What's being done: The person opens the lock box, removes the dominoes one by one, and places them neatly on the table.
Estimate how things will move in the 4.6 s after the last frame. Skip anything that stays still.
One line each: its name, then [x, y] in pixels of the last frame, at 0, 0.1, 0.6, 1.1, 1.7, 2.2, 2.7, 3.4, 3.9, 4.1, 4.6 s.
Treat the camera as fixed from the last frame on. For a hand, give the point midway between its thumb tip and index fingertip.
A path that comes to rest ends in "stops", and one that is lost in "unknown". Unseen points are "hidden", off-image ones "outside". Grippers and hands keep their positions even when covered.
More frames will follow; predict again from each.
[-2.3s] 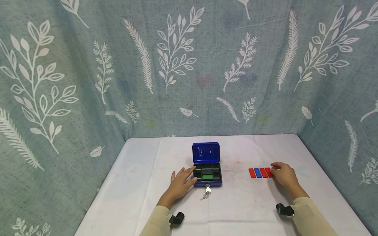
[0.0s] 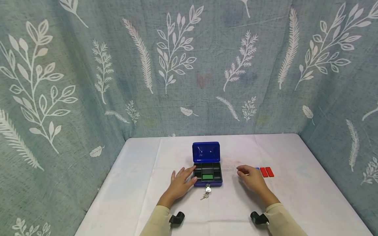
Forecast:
right hand: [230, 170] [229, 170] [220, 172] [213, 174] [205, 175] [203, 176] [201, 180] [200, 179] [198, 177] stops

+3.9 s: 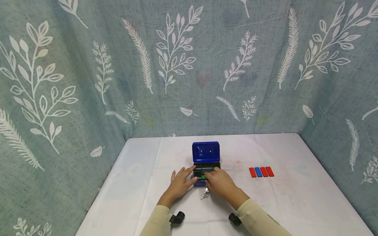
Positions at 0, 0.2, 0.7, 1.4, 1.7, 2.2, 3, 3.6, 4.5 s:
right hand: [198, 177] [197, 177] [196, 176] [196, 174] [195, 174] [198, 168] [197, 173] [198, 171] [201, 172]

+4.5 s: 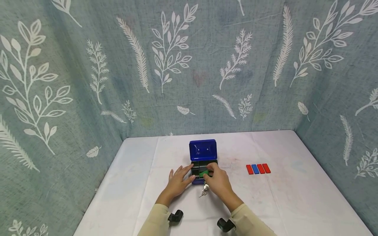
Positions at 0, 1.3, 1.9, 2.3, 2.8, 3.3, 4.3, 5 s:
green domino: [204, 174] [204, 171] [202, 171] [203, 171] [206, 170] [208, 169] [208, 167] [214, 166]
right hand: [198, 170] [195, 170] [197, 171] [197, 171] [198, 171] [198, 167] [200, 164] [206, 162]

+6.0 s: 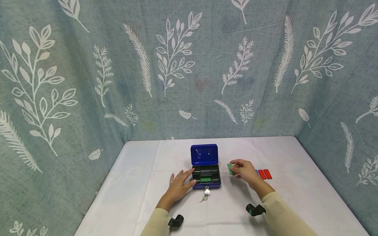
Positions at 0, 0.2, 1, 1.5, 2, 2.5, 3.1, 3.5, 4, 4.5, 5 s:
green domino: [232, 168] [235, 169] [249, 168] [258, 167] [263, 168] [270, 170] [273, 172] stops
right hand: [223, 165] [227, 165] [241, 164] [249, 163] [256, 164] [262, 166] [266, 169] stops

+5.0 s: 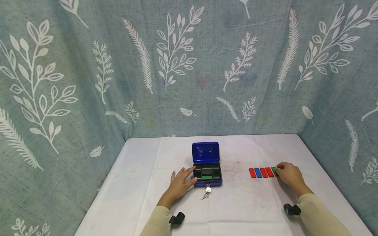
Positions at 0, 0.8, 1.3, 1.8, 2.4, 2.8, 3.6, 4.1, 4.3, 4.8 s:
right hand: [270, 168] [248, 163] [233, 164] [218, 167] [209, 172] [206, 174] [202, 177] [196, 178] [196, 174] [197, 171]

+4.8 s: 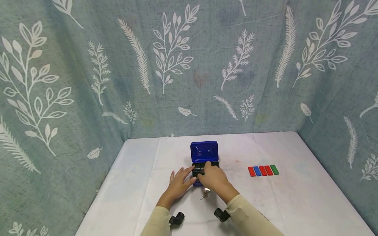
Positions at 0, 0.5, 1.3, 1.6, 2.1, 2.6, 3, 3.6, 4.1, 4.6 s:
right hand: [196, 171] [195, 174] [193, 174] [195, 172] [197, 172] [196, 174] [201, 175] [201, 179] [200, 177] [197, 177]

